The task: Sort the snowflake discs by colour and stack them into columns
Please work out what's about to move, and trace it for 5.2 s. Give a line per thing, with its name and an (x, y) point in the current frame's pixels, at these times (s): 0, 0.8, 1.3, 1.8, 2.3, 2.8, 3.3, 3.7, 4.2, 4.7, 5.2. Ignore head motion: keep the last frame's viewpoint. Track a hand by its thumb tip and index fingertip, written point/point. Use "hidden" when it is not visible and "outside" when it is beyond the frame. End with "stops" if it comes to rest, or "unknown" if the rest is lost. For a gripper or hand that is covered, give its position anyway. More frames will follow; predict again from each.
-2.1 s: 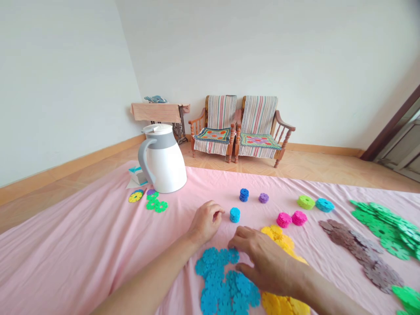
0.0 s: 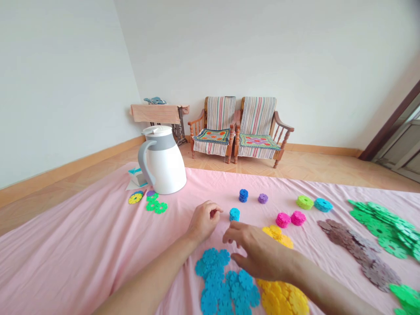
light blue snowflake disc: (224, 257) (225, 258) (239, 218) (235, 212) stops
left hand: (216, 213)/(224, 214) (216, 213)/(224, 215) (217, 214)/(224, 215) (215, 215)/(224, 214) (214, 213)/(223, 215) (210, 211)/(214, 217) (211, 213)/(216, 218) (212, 222)/(214, 221) (207, 266)/(214, 255) (207, 264)/(212, 251) (207, 261)/(210, 251)
right hand: (238, 254)/(227, 247) (231, 266)/(229, 261) (244, 225)/(238, 219) (239, 214)/(235, 211) (272, 234)/(279, 249) (295, 239)/(307, 262) (295, 241)/(308, 262) (294, 241)/(308, 262) (293, 243)/(306, 264) stops

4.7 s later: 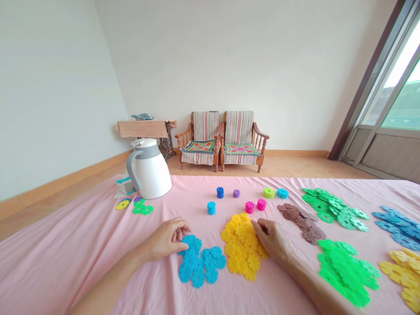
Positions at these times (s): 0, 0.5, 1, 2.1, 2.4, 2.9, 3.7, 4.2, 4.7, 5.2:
light blue snowflake disc: (187, 241) (187, 241) (187, 240) (201, 205) (211, 201) stops
left hand: (185, 247)/(190, 237) (186, 245)/(188, 237) (184, 245)/(189, 239) (203, 209)/(203, 205) (211, 206)/(213, 201) (210, 209)/(213, 204) (211, 211)/(212, 193) (212, 211)/(212, 200) (213, 211)/(212, 202) (213, 213)/(212, 205)

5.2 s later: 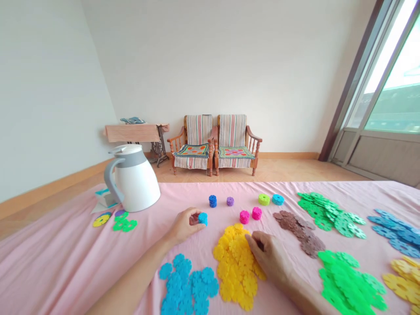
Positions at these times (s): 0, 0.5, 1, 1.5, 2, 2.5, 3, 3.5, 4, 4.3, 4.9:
light blue snowflake disc: (165, 271) (165, 271) (165, 271) (165, 271) (165, 271) (165, 271) (165, 271) (165, 271) (163, 275) (169, 252) (202, 214)
left hand: (205, 226)/(205, 216) (205, 225)/(205, 217) (204, 227)/(205, 217) (187, 224)/(194, 226) (189, 226)/(196, 228) (189, 226)/(197, 228) (186, 221)/(193, 221) (170, 265)/(178, 259) (158, 285)/(167, 273) (164, 267)/(168, 255) (202, 220)/(205, 213)
right hand: (247, 236)/(259, 253) (247, 236)/(259, 252) (247, 236)/(259, 252) (229, 225)/(224, 229) (216, 223)/(210, 228) (215, 223)/(209, 227) (247, 233)/(239, 235) (262, 246)/(254, 244) (262, 245)/(254, 244) stops

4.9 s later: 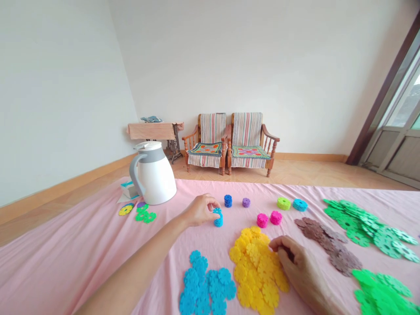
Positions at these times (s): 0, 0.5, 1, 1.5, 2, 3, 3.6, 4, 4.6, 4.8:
light blue snowflake disc: (195, 257) (195, 257) (195, 257) (195, 249) (217, 212) stops
light blue snowflake disc: hidden hidden hidden hidden hidden hidden (201, 265) (206, 271) (203, 227) (203, 228)
left hand: (217, 218)/(220, 212) (219, 222)/(222, 214) (188, 268)/(202, 256) (190, 257)/(197, 247) (216, 220)/(220, 212) (217, 220)/(221, 212) (187, 288)/(197, 271) (198, 283)/(207, 279) (201, 225)/(203, 224) (202, 230)/(203, 223)

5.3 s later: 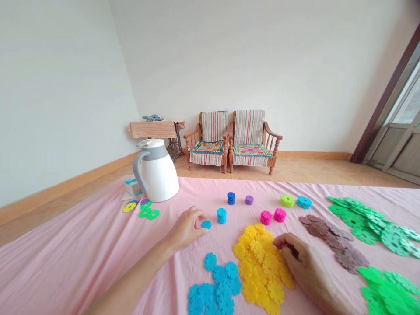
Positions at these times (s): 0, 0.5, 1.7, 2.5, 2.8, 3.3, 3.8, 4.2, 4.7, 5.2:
light blue snowflake disc: (211, 260) (210, 260) (207, 224) (206, 224) (206, 224) (206, 224) (206, 224) hidden hidden hidden
light blue snowflake disc: hidden hidden (210, 261) (210, 260) (209, 258) (209, 260) (209, 258) (206, 224) stops
left hand: (205, 232)/(208, 225) (208, 276)/(216, 265) (207, 229)/(210, 221) (206, 270)/(214, 262) (206, 271)/(214, 257) (204, 269)/(212, 259) (202, 266)/(210, 257) (202, 230)/(208, 223) stops

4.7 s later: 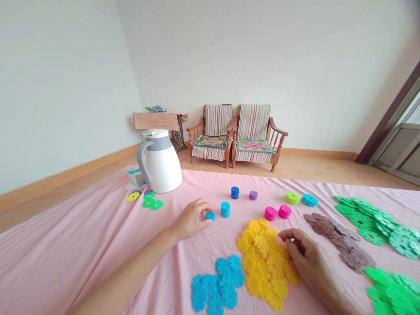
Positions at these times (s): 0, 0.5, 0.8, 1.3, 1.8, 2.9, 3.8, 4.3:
light blue snowflake disc: (222, 265) (222, 265) (222, 265) (222, 265) (222, 265) (209, 215) (211, 215) hidden
light blue snowflake disc: hidden hidden hidden hidden hidden (234, 261) (234, 259) (210, 213)
left hand: (209, 221)/(214, 214) (208, 222)/(214, 214) (211, 223)/(216, 205) (213, 225)/(217, 217) (222, 283)/(231, 265) (207, 220)/(214, 215) (233, 270)/(243, 259) (209, 217)/(214, 211)

